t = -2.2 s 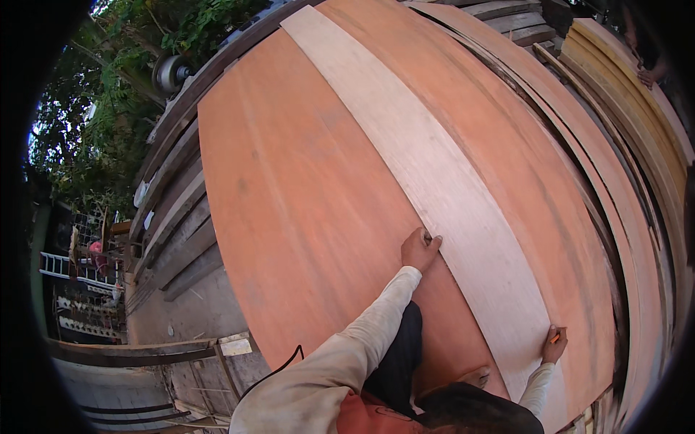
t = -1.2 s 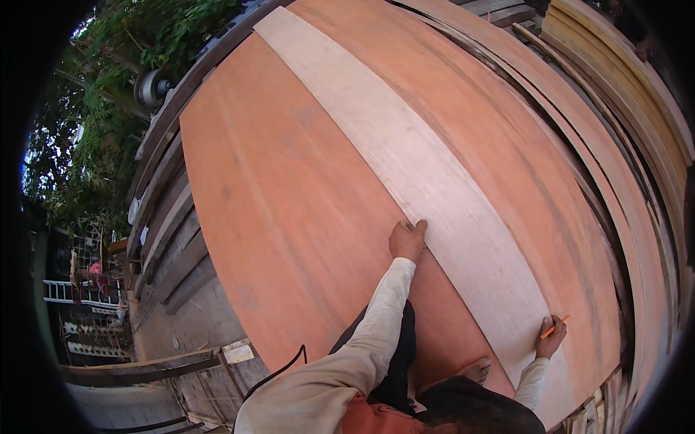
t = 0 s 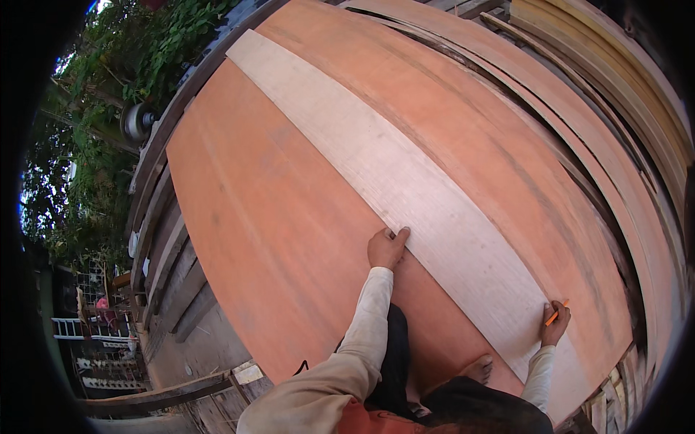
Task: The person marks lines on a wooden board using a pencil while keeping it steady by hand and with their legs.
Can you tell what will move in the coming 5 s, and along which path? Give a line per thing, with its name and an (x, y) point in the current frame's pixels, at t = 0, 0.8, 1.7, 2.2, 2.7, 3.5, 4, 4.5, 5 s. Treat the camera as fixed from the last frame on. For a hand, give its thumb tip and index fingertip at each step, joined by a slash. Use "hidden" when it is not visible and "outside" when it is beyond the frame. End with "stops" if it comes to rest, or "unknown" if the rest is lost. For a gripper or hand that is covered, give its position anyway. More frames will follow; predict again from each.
long pale plywood strip: (410, 187) (408, 181) (452, 252) (450, 270) (452, 283) (451, 289) (451, 291) (397, 201) (397, 199)
orange pencil: (555, 315) (558, 319) (521, 418) (519, 402) (514, 407) (513, 408) (515, 410) (514, 409) (520, 405)
left hand: (407, 229)/(396, 244) (411, 236)/(400, 247) (487, 279)/(503, 248) (490, 279)/(505, 247) (494, 286)/(511, 257) (494, 286)/(511, 258) (495, 291)/(513, 266) (389, 161)/(359, 147) (413, 173)/(406, 149)
right hand: (548, 306)/(556, 303) (551, 310)/(555, 311) (532, 408)/(524, 407) (522, 388)/(514, 391) (524, 394)/(517, 397) (522, 396)/(516, 400) (522, 398)/(516, 403) (525, 397)/(516, 401) (529, 394)/(517, 398)

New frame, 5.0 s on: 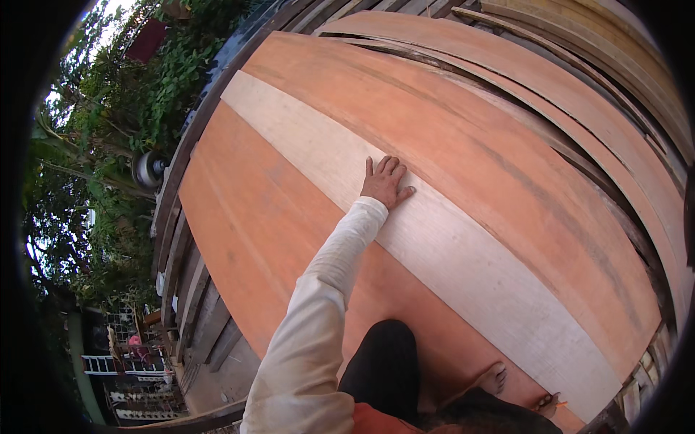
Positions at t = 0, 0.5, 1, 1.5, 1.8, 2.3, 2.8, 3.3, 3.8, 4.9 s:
long pale plywood strip: (407, 215) (405, 209) (385, 198) (365, 186) (365, 186) (365, 186) (365, 186) (365, 186) (365, 186) (331, 162)
orange pencil: (553, 404) (556, 404) (551, 293) (487, 131) (498, 142) (510, 144) (434, 97) (351, 58) (353, 61) (355, 62)
left hand: (412, 190)/(402, 167) (417, 182)/(403, 162) (325, 191)/(305, 184) (304, 170)/(294, 170) (307, 179)/(292, 177) (320, 181)/(301, 178) (326, 188)/(306, 185) (328, 190)/(307, 184) (327, 188)/(310, 185) (249, 136)/(249, 147)
right hand: (561, 392)/(550, 397) (564, 390)/(554, 394) (569, 298)/(569, 298) (483, 130)/(491, 120) (492, 138)/(500, 127) (503, 140)/(514, 131) (433, 99)/(432, 94) (344, 60)/(355, 54) (348, 63)/(358, 55) (351, 65)/(359, 56)

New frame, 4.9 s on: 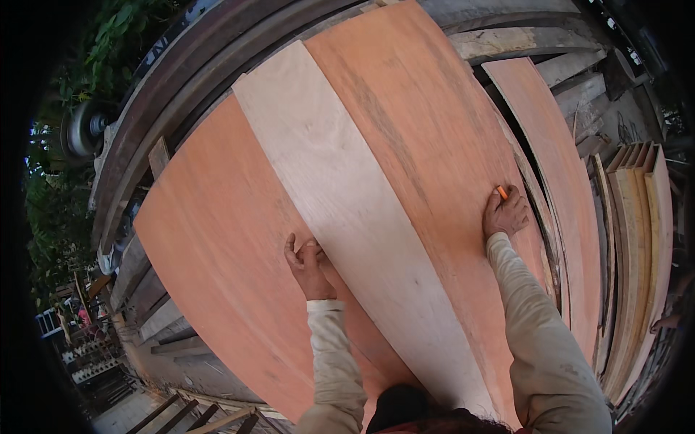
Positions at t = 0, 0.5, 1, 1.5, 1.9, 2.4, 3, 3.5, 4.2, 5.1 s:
long pale plywood strip: (391, 277) (391, 277) (410, 297) stops
orange pencil: (502, 192) (501, 193) (500, 193) (502, 192) (499, 190) (468, 273) (481, 385) (487, 389) (471, 288) (322, 50)
left hand: (297, 248)/(285, 244) (312, 243)/(296, 237) (309, 252)/(287, 248) (424, 293)/(407, 274) (417, 287)/(402, 268) (403, 275)/(381, 255) (398, 264)/(375, 242) (384, 260)/(372, 243) (380, 223)/(358, 202) (389, 236)/(368, 214)
right hand: (495, 192)/(512, 185) (495, 192)/(512, 185) (494, 192)/(511, 185) (494, 192)/(511, 186) (491, 190)/(508, 184) (468, 282)/(476, 274) (476, 379)/(475, 388) (484, 383)/(479, 384) (462, 281)/(460, 270) (311, 51)/(312, 45)

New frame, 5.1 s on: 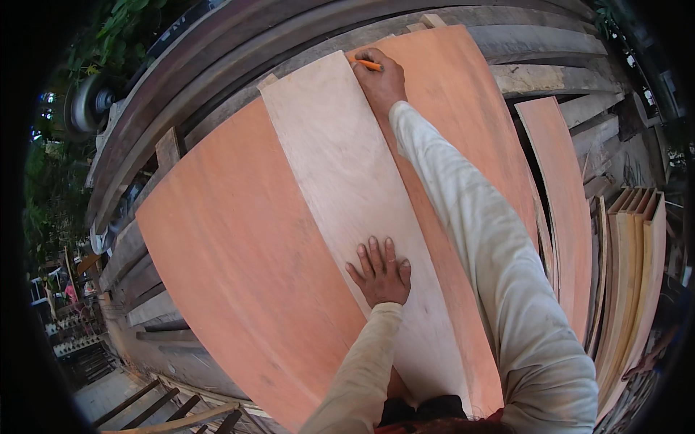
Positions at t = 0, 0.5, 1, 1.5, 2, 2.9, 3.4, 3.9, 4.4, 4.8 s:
orange pencil: (368, 64) (374, 79) (366, 57) (425, 194) (433, 235) (454, 311) (458, 316) (474, 374) (465, 372) (464, 379)
left hand: (406, 262)/(389, 239) (408, 265)/(391, 242) (406, 264)/(390, 242) (405, 261)/(388, 238) (402, 261)/(386, 238) (402, 254)/(385, 231) (398, 237)/(378, 212) (447, 332)/(436, 317) (449, 370)/(447, 359) (449, 368)/(446, 357)
right hand: (357, 64)/(357, 56) (361, 75)/(361, 67) (350, 57)/(354, 53) (413, 196)/(416, 190) (423, 230)/(423, 220) (447, 305)/(449, 299) (452, 317)/(453, 309) (466, 373)/(468, 367) (460, 374)/(462, 369) (462, 380)/(463, 375)

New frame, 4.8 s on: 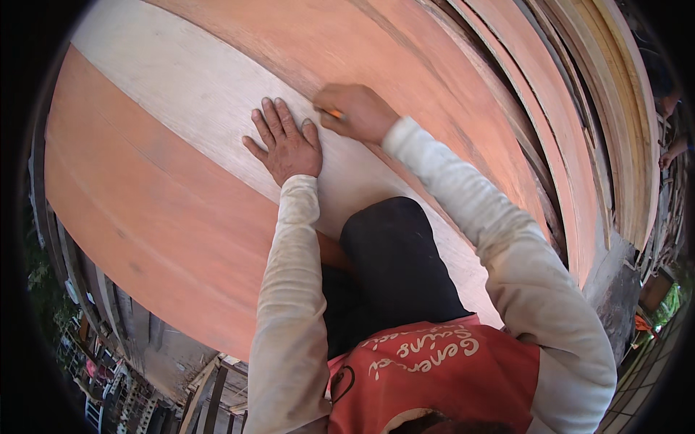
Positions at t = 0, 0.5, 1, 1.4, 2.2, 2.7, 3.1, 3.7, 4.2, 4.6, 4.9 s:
orange pencil: (332, 112) (429, 200) (459, 227) (498, 273) (487, 259) (451, 232) (505, 289) (494, 287) (502, 294) (501, 283) (497, 276)
left hand: (311, 119)/(284, 97) (303, 114)/(275, 93) (295, 107)/(267, 86) (291, 103)/(264, 83) (285, 98)/(256, 81) (353, 152)/(317, 135) (347, 148)/(310, 129) (323, 130)/(287, 115) (487, 238)/(496, 225) (494, 281)/(502, 274) (494, 275)/(498, 271)
right hand: (330, 115)/(326, 105) (422, 201)/(420, 191) (455, 230)/(454, 225) (495, 274)/(495, 271) (480, 259)/(480, 253) (449, 233)/(449, 226) (498, 285)/(498, 281) (491, 283)/(491, 277) (502, 285)/(499, 286) (501, 279)/(499, 281) (496, 284)/(497, 278)

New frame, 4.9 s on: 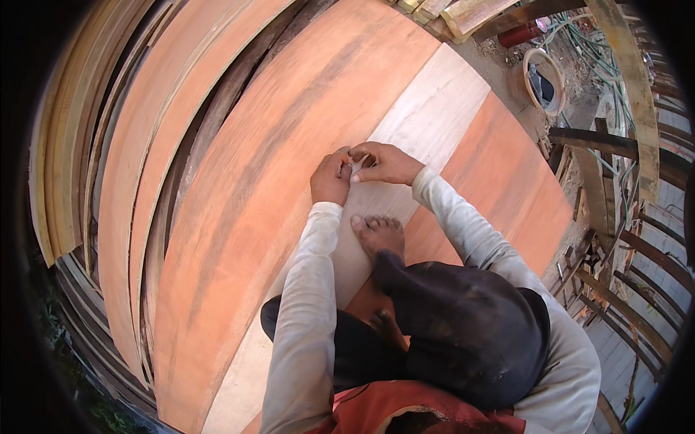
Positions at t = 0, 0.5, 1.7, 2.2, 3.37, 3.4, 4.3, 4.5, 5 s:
orange pencil: (350, 161) (326, 178) (382, 113) (385, 110) (439, 43) (437, 43) (432, 46) (392, 96) (264, 258)
left hand: (348, 166)/(344, 154) (336, 177)/(334, 168) (390, 110)/(387, 107) (395, 104)/(394, 101) (443, 42)/(440, 42) (443, 44)/(440, 45) (435, 48)/(433, 48) (401, 95)/(402, 90) (276, 249)/(277, 244)
right hand: (356, 173)/(356, 153) (423, 131)/(437, 114) (421, 138)/(436, 121) (421, 140)/(436, 121) (415, 142)/(432, 122) (415, 143)/(432, 123) (417, 144)/(433, 123) (418, 143)/(434, 122) (422, 135)/(437, 117)

